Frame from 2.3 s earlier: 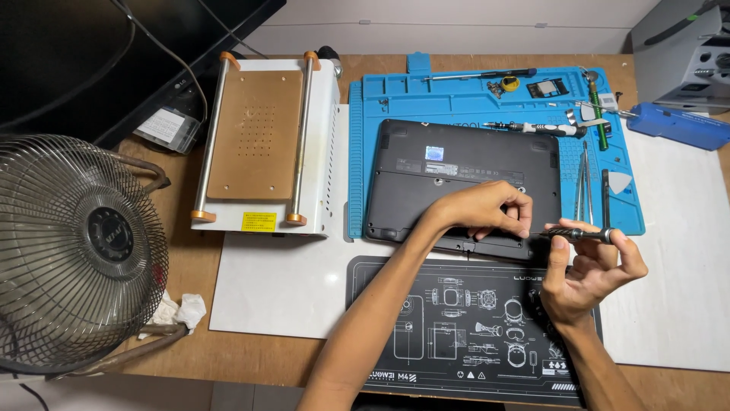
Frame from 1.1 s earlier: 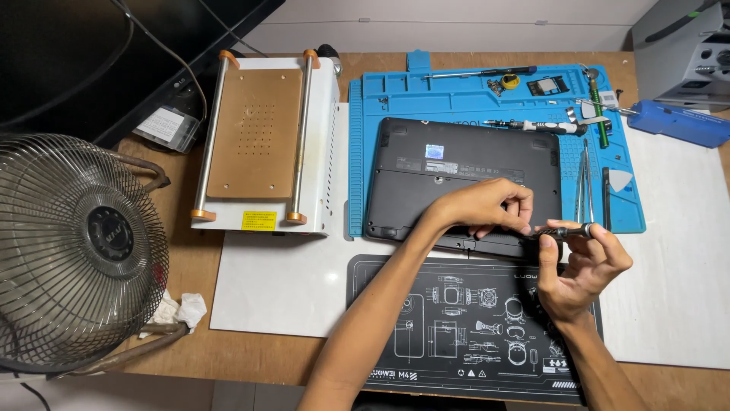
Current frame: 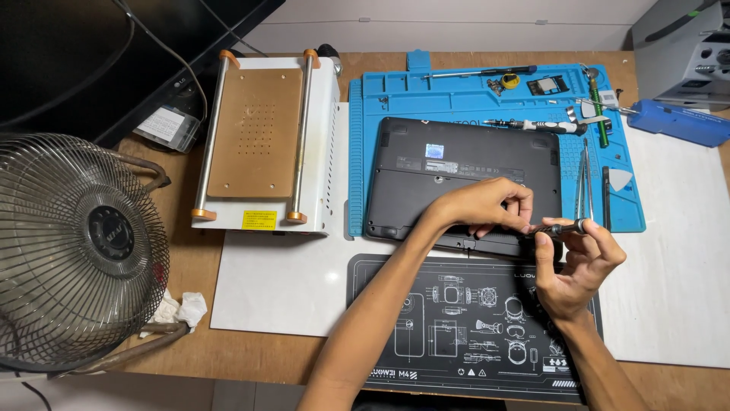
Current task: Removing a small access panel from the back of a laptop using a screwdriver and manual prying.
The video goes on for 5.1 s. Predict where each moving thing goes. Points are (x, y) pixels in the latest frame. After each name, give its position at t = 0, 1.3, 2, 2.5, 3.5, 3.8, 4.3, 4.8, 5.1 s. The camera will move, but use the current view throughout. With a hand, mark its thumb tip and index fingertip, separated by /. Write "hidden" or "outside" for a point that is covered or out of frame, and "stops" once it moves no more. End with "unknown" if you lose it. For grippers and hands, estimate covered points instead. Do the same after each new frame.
black precision screwdriver: (560, 228) (579, 236) (580, 241) (578, 239) (597, 237) (601, 239) (588, 252) stops
right hand: (544, 236)/(585, 227) (566, 240)/(614, 236) (568, 245)/(614, 242) (565, 243)/(608, 239) (586, 240)/(631, 232) (593, 246)/(635, 235) (571, 249)/(620, 251) stops

